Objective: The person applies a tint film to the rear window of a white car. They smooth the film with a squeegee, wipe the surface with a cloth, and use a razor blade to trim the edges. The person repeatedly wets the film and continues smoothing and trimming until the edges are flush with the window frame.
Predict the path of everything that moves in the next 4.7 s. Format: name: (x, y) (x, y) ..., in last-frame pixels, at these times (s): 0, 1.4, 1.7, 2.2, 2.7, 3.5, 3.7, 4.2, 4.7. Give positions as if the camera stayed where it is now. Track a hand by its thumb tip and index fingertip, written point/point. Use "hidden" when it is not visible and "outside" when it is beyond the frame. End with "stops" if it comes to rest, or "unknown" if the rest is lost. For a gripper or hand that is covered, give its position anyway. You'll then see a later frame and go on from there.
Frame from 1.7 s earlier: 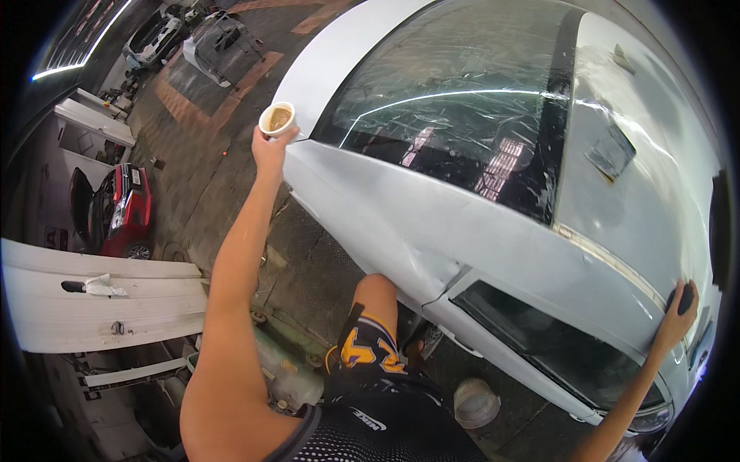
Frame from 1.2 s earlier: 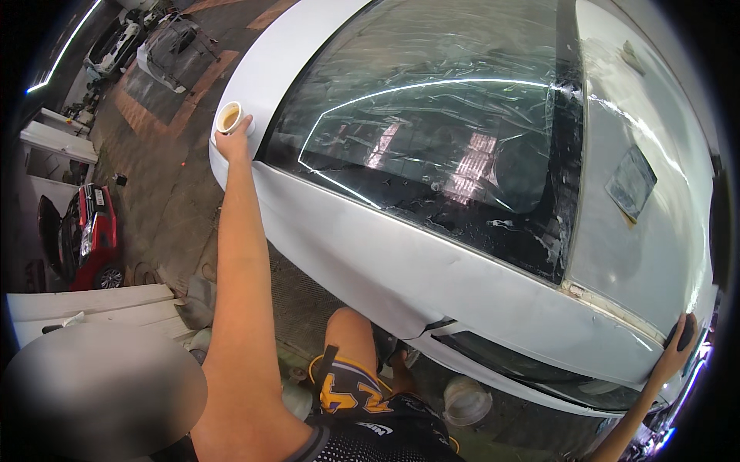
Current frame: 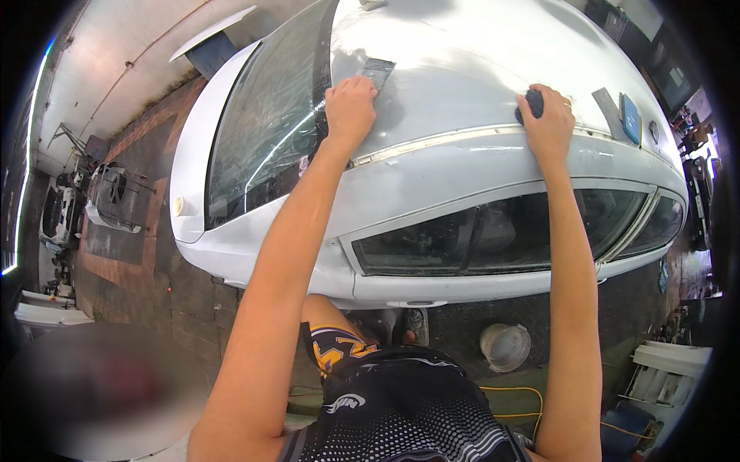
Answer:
dark cloth rag: (531, 105) (525, 104) (544, 93) (554, 100) (457, 113) (397, 63) (405, 78) (527, 75) (505, 62)
gray sandpaper sheet with olive backing: (376, 75) (267, 366) (281, 383) (290, 395) (302, 395) (337, 289) (353, 239) (405, 92) (344, 71)
left hand: (378, 93)/(372, 88) (268, 367)/(267, 365) (273, 378)/(272, 373) (279, 387)/(280, 385) (291, 391)/(285, 386) (420, 106)/(406, 88) (452, 123)/(437, 101) (417, 112)/(408, 88) (360, 87)/(351, 70)
right hand: (523, 97)/(533, 87) (521, 103)/(529, 85) (536, 85)/(553, 68) (549, 103)/(561, 74) (452, 124)/(445, 93) (372, 74)/(393, 71) (393, 81)/(406, 76) (510, 67)/(520, 58) (496, 56)/(510, 50)

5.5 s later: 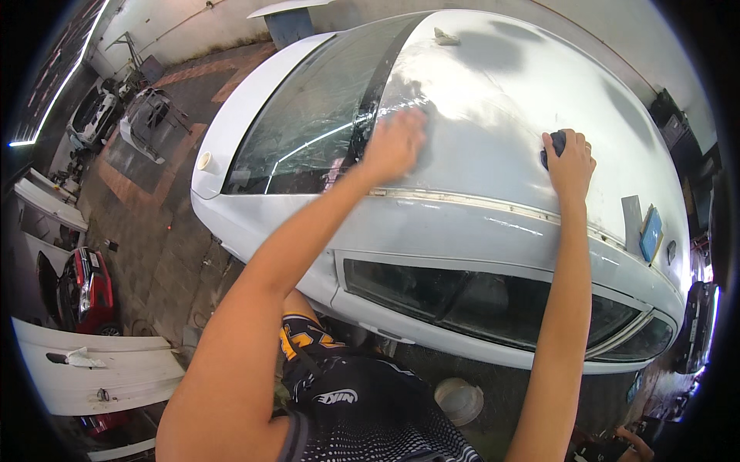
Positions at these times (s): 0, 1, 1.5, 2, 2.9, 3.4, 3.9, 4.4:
gray sandpaper sheet with olive backing: (419, 112) (394, 142) (392, 153) (397, 119) (392, 67) (398, 87) (393, 73) (406, 82)
left hand: (412, 144)/(410, 124) (398, 172)/(401, 149) (391, 168)/(393, 144) (385, 136)/(394, 121) (395, 74)/(393, 67) (390, 97)/(390, 85) (401, 85)/(393, 76) (400, 87)/(396, 81)

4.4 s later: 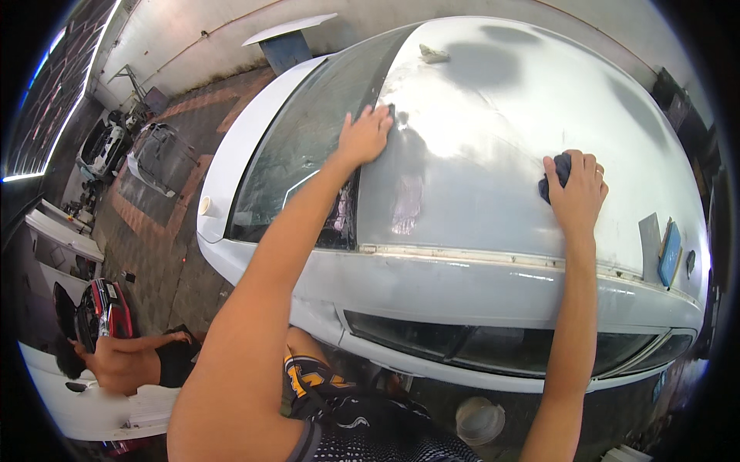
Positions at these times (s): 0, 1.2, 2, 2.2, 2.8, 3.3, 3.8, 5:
dark cloth rag: (556, 173) (544, 167) (552, 168) (542, 158) (555, 161) (539, 157) (552, 166) (553, 163)
gray sandpaper sheet with olive backing: (390, 112) (379, 100) hidden hidden (374, 217) (440, 179) (459, 187) (388, 218)
left hand: (383, 119)/(380, 111) (380, 110)/(377, 103) (372, 182)/(375, 161) (378, 162)/(377, 144) (362, 231)/(372, 206) (438, 212)/(441, 179) (442, 201)/(450, 171) (366, 243)/(377, 218)

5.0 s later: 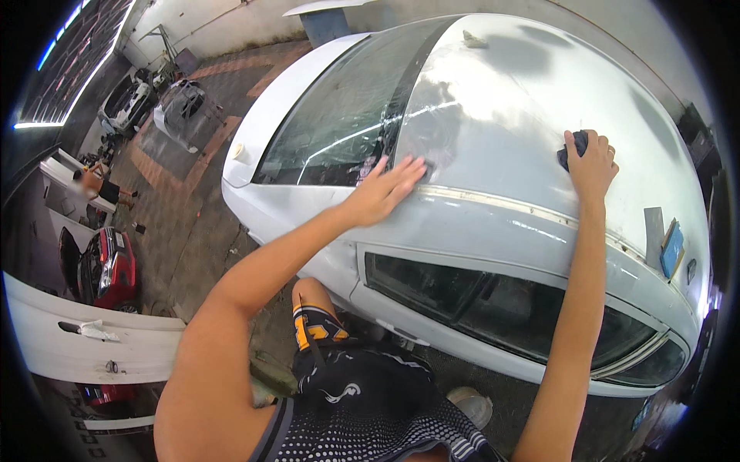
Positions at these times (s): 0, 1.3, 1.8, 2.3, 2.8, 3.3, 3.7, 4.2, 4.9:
dark cloth rag: (573, 148) (568, 154) (537, 156) (407, 109) (432, 88) (517, 156) (552, 156) (546, 150) (546, 152)
gray sandpaper sheet with olive backing: (424, 169) (424, 86) (317, 129) (315, 149) (319, 149) (318, 147) (315, 153) (322, 155) (394, 130)
left hand: (402, 186)/(414, 169) (420, 95)/(420, 89) (334, 144)/(328, 129) (331, 168)/(319, 151) (340, 166)/(325, 148) (335, 162)/(323, 147) (332, 168)/(319, 152) (323, 161)/(322, 153) (406, 143)/(396, 130)
right hand: (566, 134)/(583, 136) (560, 140)/(577, 138) (524, 142)/(528, 127) (400, 124)/(398, 111) (420, 95)/(423, 84) (503, 148)/(504, 136) (539, 141)/(547, 130) (531, 145)/(545, 126) (552, 147)/(561, 134)

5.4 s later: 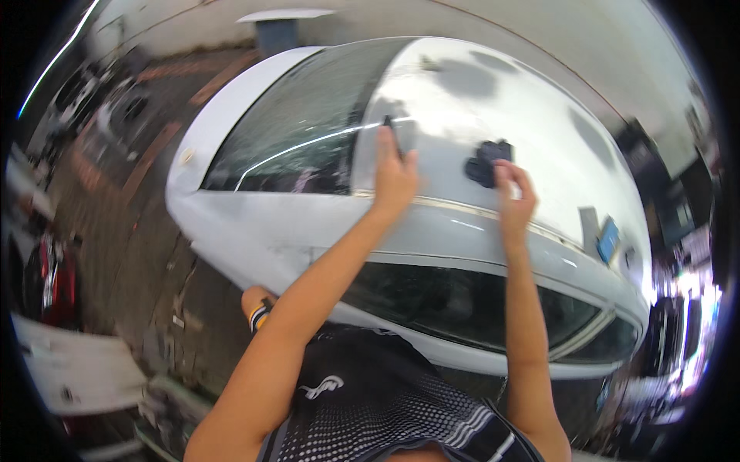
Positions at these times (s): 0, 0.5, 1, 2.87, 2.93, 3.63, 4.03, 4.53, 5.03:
gray sandpaper sheet with olive backing: (391, 129) (403, 157) (397, 160) (362, 168) (354, 176) (334, 247) (333, 244) (346, 238) (353, 234)
blue sanding block: (608, 239) (611, 228) (619, 227) (303, 308) (315, 306) (347, 288) (308, 275) (307, 258) (350, 248)
left hand: (411, 149)/(386, 127) (417, 172)/(399, 137) (364, 182)/(355, 160) (265, 280)/(263, 264) (294, 275)/(284, 253) (323, 257)/(320, 247) (293, 249)/(302, 250) (286, 235)/(300, 238) (340, 236)/(334, 231)
right hand: (498, 170)/(501, 163) (605, 218)/(620, 231) (619, 223)/(620, 236) (387, 144)/(394, 146) (376, 159)/(383, 162) (338, 242)/(346, 234) (352, 233)/(350, 232) (366, 223)/(358, 221) (378, 220)/(357, 225)

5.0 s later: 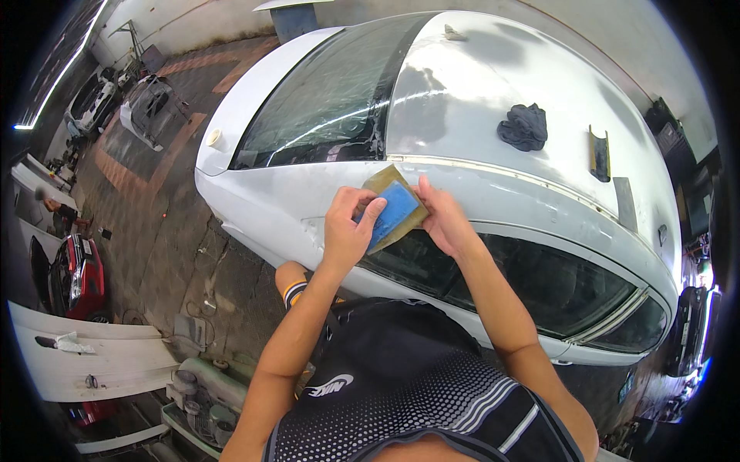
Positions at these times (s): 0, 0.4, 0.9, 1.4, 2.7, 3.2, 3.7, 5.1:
dark cloth rag: (523, 127) (523, 127) (523, 127) (523, 127) (533, 125) (416, 188) (301, 352) (446, 391)
gray sandpaper sheet with olive backing: (393, 199) (406, 186) (448, 165) (440, 170) (583, 185) (591, 195) (599, 190) (447, 419)
blue sanding block: (390, 213) (404, 196) (447, 180) (453, 191) (577, 189) (587, 201) (595, 197) (444, 420)
left hand: (380, 201)/(373, 196) (391, 189)/(372, 172) (419, 196)/(413, 162) (430, 186)/(427, 167) (533, 143)/(538, 114) (402, 178)/(421, 169) (285, 340)/(297, 337) (451, 389)/(451, 387)
right hand: (418, 184)/(397, 190) (413, 199)/(409, 182) (459, 175)/(455, 159) (466, 186)/(462, 164) (607, 181)/(584, 151) (612, 189)/(587, 157) (618, 183)/(593, 151) (456, 414)/(450, 413)

